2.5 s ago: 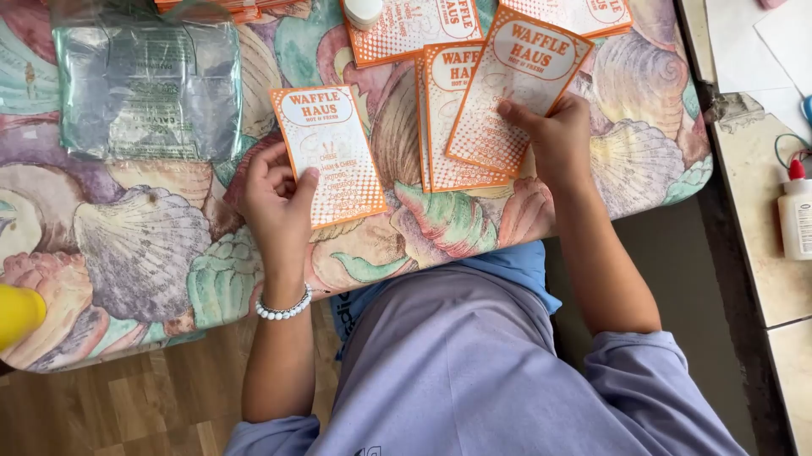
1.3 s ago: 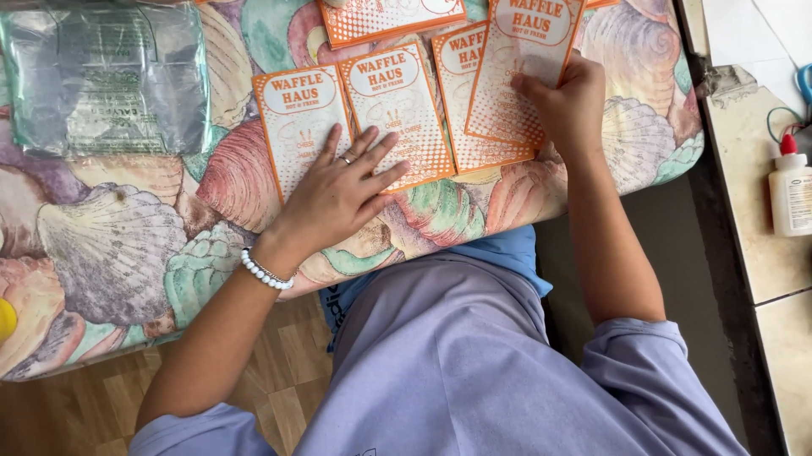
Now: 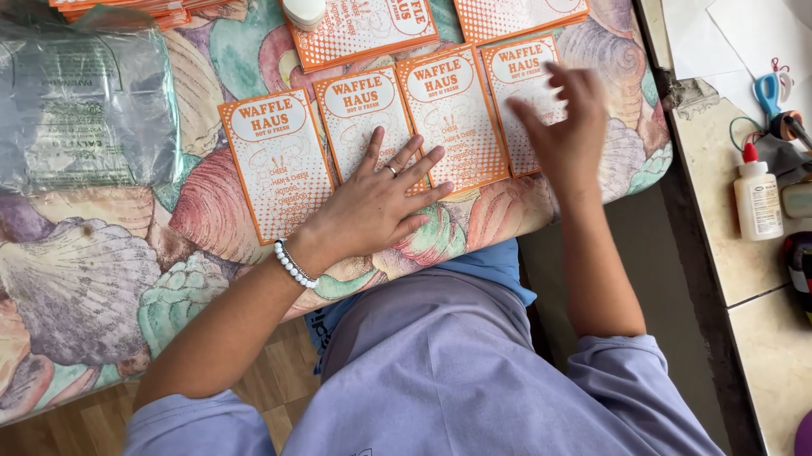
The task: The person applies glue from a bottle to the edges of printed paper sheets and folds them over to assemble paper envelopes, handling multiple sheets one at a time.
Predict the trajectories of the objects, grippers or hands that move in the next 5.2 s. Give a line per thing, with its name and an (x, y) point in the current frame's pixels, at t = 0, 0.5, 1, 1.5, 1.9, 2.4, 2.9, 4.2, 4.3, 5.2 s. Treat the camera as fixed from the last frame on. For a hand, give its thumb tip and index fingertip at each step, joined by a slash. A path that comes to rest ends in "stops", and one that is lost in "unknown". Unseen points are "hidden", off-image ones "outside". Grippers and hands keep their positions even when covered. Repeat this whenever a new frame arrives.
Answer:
orange-printed Waffle Haus paper sheet: (530, 104) (479, 96) (478, 92) (563, 59) (609, 90) (608, 100) (598, 97) (583, 121) (589, 122) (591, 122)
orange-printed Waffle Haus paper sheet: hidden (525, 68) (525, 68) (525, 68) (514, 106) (536, 99) (536, 98) (531, 78) stops
orange-printed Waffle Haus paper sheet: (368, 133) (364, 135) (361, 136) (353, 136) stops
orange-printed Waffle Haus paper sheet: (452, 120) (452, 120) (452, 120) (452, 120) (437, 109) (432, 111) (426, 114) stops
white glue bottle with red tip: (757, 199) (757, 199) (757, 199) (757, 199) (757, 199) (757, 199) (757, 199) (757, 199) (757, 199) (805, 227)
left hand: (429, 219)/(453, 187) (424, 214)/(440, 170) (421, 218)/(439, 171) (412, 219)/(429, 174) (496, 196)/(505, 151) (514, 155)/(523, 111) (528, 174)/(553, 133) (515, 175)/(526, 172) (515, 181)/(525, 174) (507, 198)/(529, 193)
right hand: (508, 100)/(542, 65) (496, 108)/(508, 108) (497, 90)/(503, 114) (605, 54)/(583, 92) (640, 98)/(608, 124) (632, 99)/(637, 112) (629, 128)/(655, 120) (601, 175)/(605, 167) (678, 176)/(683, 161) (779, 212)/outside

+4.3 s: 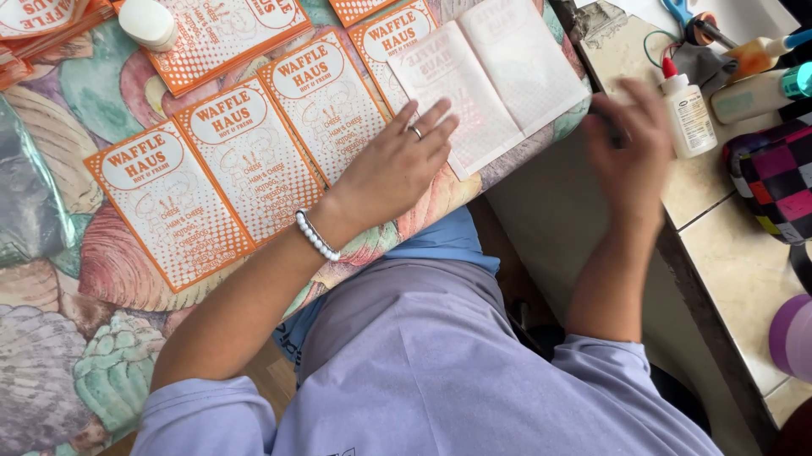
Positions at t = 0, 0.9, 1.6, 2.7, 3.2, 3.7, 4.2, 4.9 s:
white glue bottle with red tip: (689, 115) (734, 138) (549, 164) (539, 157) (536, 158) (541, 156) (556, 139) (594, 129)
left hand: (431, 160)/(443, 149) (428, 179)/(451, 168) (437, 183)/(452, 170) stops
right hand: (596, 115)/(597, 99) (706, 127)/(742, 120) (512, 173)/(546, 146) (511, 146)/(534, 151) (510, 145)/(532, 154) (517, 142)/(543, 149) (535, 125)/(559, 133) (580, 109)/(605, 116)

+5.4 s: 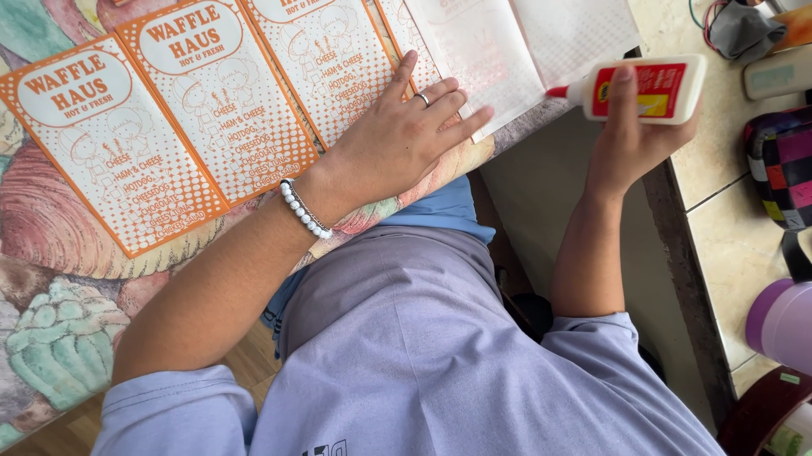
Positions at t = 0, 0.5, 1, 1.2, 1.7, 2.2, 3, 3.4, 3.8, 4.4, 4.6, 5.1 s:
orange-printed Waffle Haus paper sheet: (520, 28) (528, 32) (463, 51) (463, 50) (454, 50) stops
white glue bottle with red tip: (638, 91) (733, 121) (715, 124) (694, 117) (546, 154) (514, 158) (597, 118) (608, 113) (600, 114) (643, 89) (626, 101) (661, 80)
left hand: (442, 138)/(489, 111) (458, 52)/(500, 38) (462, 116)/(477, 80) (475, 129)/(479, 83) (451, 142)/(465, 108) (447, 154)/(463, 106) stops
right hand: (628, 66)/(645, 78) (734, 102)/(734, 109) (708, 106)/(707, 120) (684, 96)/(687, 95) (517, 140)/(539, 136) (492, 149)/(520, 141) (583, 99)/(610, 105) (592, 92)/(619, 99) (586, 98)/(618, 98) (633, 73)/(686, 79) (614, 87)/(668, 88) (651, 56)/(649, 73)

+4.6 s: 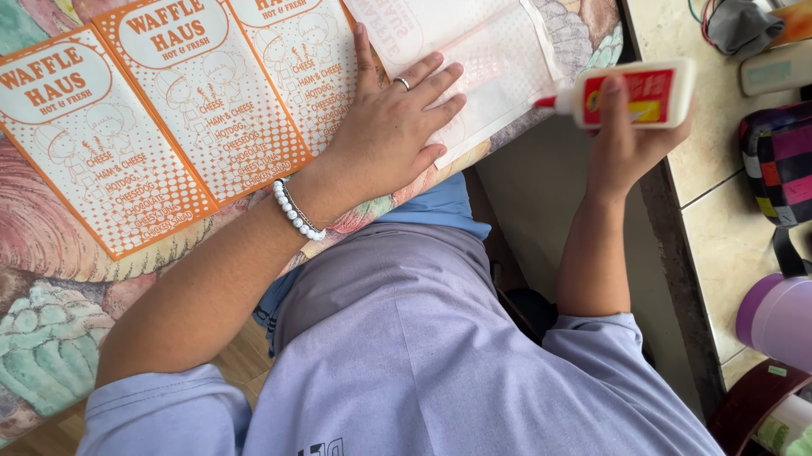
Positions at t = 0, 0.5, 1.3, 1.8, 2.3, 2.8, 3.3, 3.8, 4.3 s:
orange-printed Waffle Haus paper sheet: (447, 51) (449, 48) (461, 38) (489, 62) (474, 79) (502, 121) (556, 129) (518, 187) (505, 179)
white glue bottle with red tip: (627, 96) (659, 74) (713, 144) (732, 148) stops
left hand: (443, 152)/(461, 101) (444, 151)/(463, 101) (438, 54)/outside (444, 65)/outside (445, 72)/outside (453, 78)/outside (579, 191)/(645, 183) (510, 153)/(499, 118) (477, 155)/(466, 135)
right hand: (615, 81)/(669, 83) (653, 50)/(650, 67) (723, 150)/(738, 148) (751, 87)/(793, 75) (588, 119)/(605, 86) (593, 112)/(608, 75) (575, 153)/(647, 98) (535, 181)/(630, 90) (546, 161)/(652, 81)

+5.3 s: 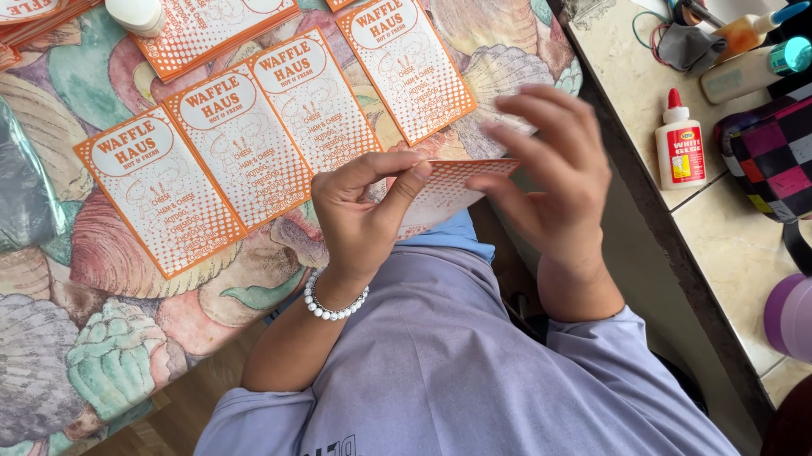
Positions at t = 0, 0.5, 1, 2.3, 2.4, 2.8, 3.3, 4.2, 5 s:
orange-printed Waffle Haus paper sheet: (444, 193) (408, 167) (388, 168) (472, 151) (473, 155) (478, 158) (462, 165) (466, 161) (541, 82)
left hand: (424, 163)/(421, 159) (361, 138)/(351, 134) (304, 138)/(309, 131) (387, 145)/(379, 138) (387, 144)/(379, 139) (393, 135)/(381, 119) (463, 225)/(452, 166) (458, 231)/(451, 165) (441, 138)/(428, 119)
right hand: (470, 183)/(487, 126) (442, 164)/(474, 77) (462, 186)/(490, 66) (544, 122)/(604, 65) (544, 122)/(594, 67) (522, 106)/(535, 97) (459, 173)/(459, 140) (549, 142)/(556, 108) (562, 100)/(569, 34)

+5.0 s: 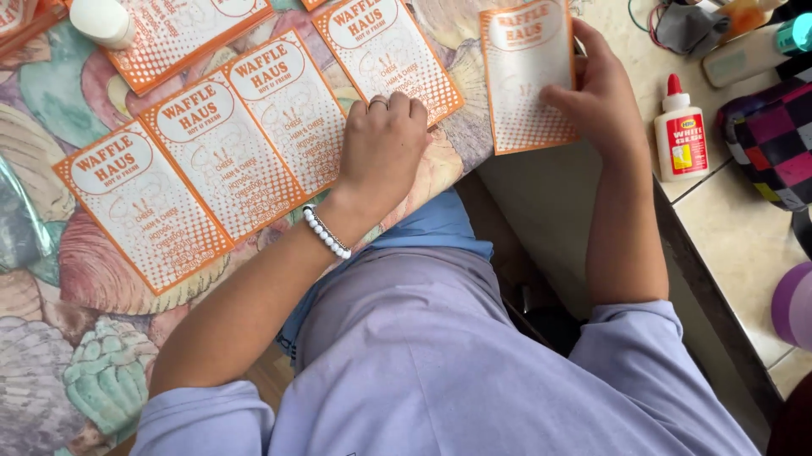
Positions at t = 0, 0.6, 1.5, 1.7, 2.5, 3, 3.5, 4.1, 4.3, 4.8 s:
orange-printed Waffle Haus paper sheet: (530, 76) (475, 60) stops
orange-printed Waffle Haus paper sheet: (387, 63) (374, 50) (380, 76) (376, 81) (407, 86) (414, 80) (416, 76) (421, 82) (423, 81) (416, 77)
white glue bottle with red tip: (680, 137) (680, 137) (680, 137) (680, 137) (680, 137) (680, 137) (677, 134) (788, 68) (564, 121) (449, 158)
left hand: (428, 138)/(414, 120) (406, 119)/(399, 141) (390, 76)/(396, 77) (377, 76)/(381, 93) (396, 164)/(402, 123) (398, 153)/(440, 101) (426, 141)/(439, 91) (412, 134)/(434, 93) (413, 133)/(432, 98) (403, 177)/(424, 116)
right hand: (552, 94)/(558, 23) (495, 32)/outside (436, 115)/(444, 112) (445, 112)/(467, 99) (509, 93)/(513, 48) (610, 104)/(647, 66) (670, 165)/(703, 125) outside (556, 112)/(572, 114) (444, 152)/(464, 161)

